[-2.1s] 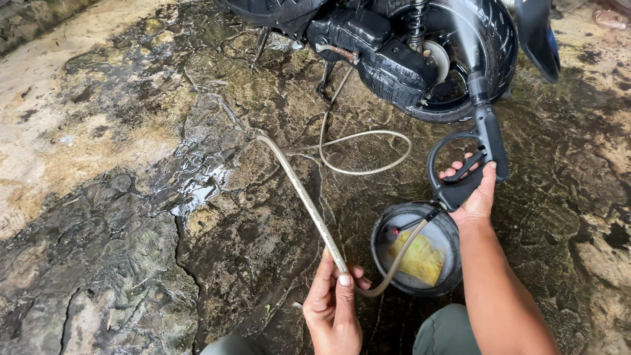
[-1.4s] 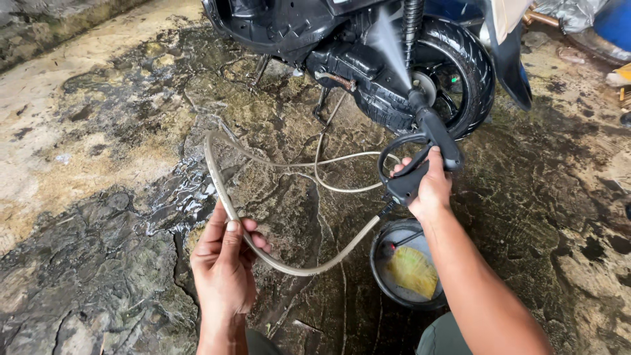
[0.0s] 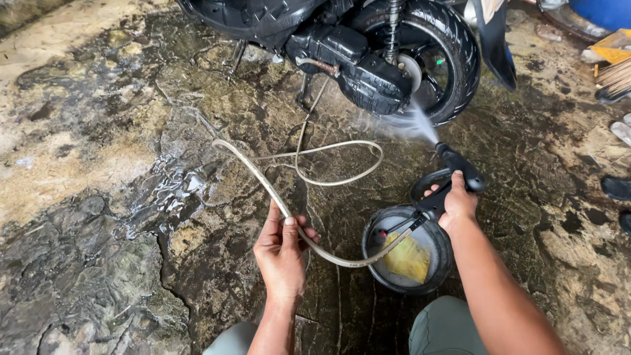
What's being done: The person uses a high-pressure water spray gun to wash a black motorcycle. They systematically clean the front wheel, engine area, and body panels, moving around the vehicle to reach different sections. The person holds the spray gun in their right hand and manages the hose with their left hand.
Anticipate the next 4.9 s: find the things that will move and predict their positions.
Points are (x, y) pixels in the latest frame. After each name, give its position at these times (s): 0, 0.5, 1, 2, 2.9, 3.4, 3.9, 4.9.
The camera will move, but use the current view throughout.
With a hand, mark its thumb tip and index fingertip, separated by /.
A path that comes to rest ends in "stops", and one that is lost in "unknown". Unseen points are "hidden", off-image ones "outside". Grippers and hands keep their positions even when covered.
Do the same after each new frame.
black spray gun: (454, 177) (460, 179) (508, 168) outside outside outside outside outside
beige water hose: (274, 195) (285, 201) (301, 173) (191, 1) (165, 10) outside (101, 3) outside
left hand: (291, 222)/(276, 197) (307, 230)/(290, 207) (321, 208)/(309, 182) outside/(219, 3) (150, 5)/(177, 33) outside/(122, 19) (68, 4)/(116, 37) outside
right hand: (458, 170)/(451, 181) (466, 172)/(462, 186) (513, 163)/(507, 178) outside outside/(480, 12) outside outside outside

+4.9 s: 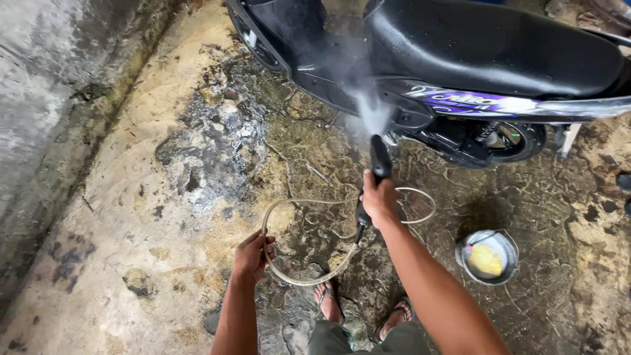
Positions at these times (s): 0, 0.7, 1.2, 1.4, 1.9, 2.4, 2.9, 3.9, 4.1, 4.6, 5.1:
black spray gun: (380, 166) (363, 137) (341, 122) (305, 106) (229, 68) (366, 146) (512, 136) outside outside outside outside
beige water hose: (265, 225) (272, 219) (265, 217) (266, 213) (232, 205) (305, 225) (387, 242) (477, 300) (497, 278) (535, 230) (534, 231)
left hand: (264, 236)/(265, 232) (268, 234)/(275, 228) (262, 230)/(270, 222) (261, 227)/(270, 219) (229, 221)/(238, 214) (301, 237)/(309, 230) (390, 259)/(393, 249) (498, 319)/(488, 311) (512, 300)/(501, 287) (557, 250)/(522, 233) (551, 251)/(534, 233)
right hand: (368, 170)/(371, 177) (351, 147)/(357, 153) (329, 132)/(341, 138) (295, 124)/(309, 127) (222, 96)/(240, 77) (357, 158)/(368, 161) (501, 159)/(509, 165) outside outside outside outside

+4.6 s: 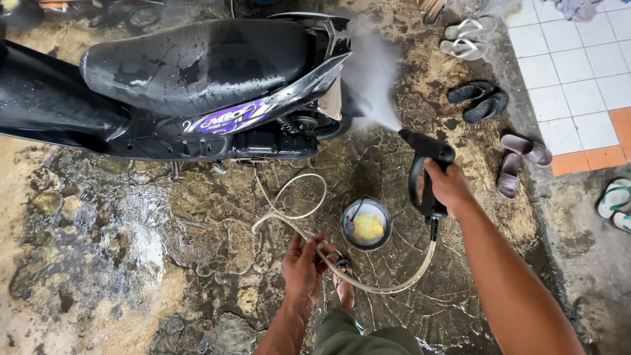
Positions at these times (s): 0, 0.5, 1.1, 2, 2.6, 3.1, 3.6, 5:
black spray gun: (430, 156) (406, 177) (420, 193) (420, 163) (448, 102) (441, 94) (438, 103) (430, 102)
beige water hose: (296, 229) (288, 233) (293, 259) (316, 228) (406, 179) (372, 162) (392, 144) (458, 151)
left hand: (310, 242)/(296, 233) (303, 247)/(297, 231) (307, 273)/(294, 255) (339, 241)/(320, 234) (429, 179)/(413, 180) (398, 169)/(380, 171) (422, 148)/(403, 151) (490, 146)/(470, 152)
right hand: (427, 161)/(422, 172) (411, 181)/(406, 195) (423, 195)/(415, 202) (425, 167)/(417, 182) (451, 104)/(450, 115) (444, 97)/(441, 107) (442, 103)/(443, 113) (438, 98)/(438, 111)

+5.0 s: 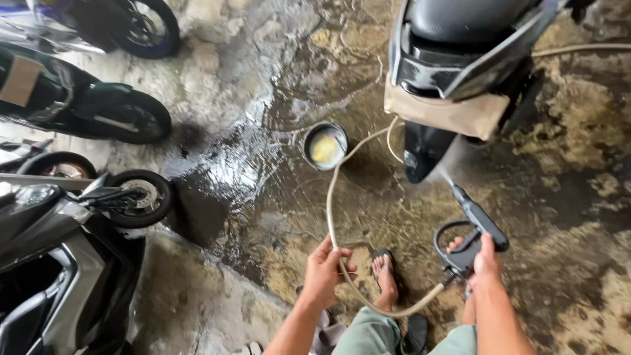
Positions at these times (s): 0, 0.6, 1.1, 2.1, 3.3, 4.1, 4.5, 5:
black spray gun: (475, 225) (512, 239) (503, 236) (489, 246) (510, 219) (517, 214) (519, 203) (511, 203)
beige water hose: (330, 217) (363, 278) (362, 302) outside outside outside outside outside
left hand: (339, 250)/(339, 234) (378, 319)/(373, 308) outside outside outside outside outside outside
right hand: (485, 235)/(466, 238) (517, 244)/(505, 251) (507, 246)/(493, 259) (494, 260)/(488, 272) (516, 233)/(517, 227) (524, 233)/(528, 223) (520, 215)/(519, 204) (512, 212)/(515, 211)

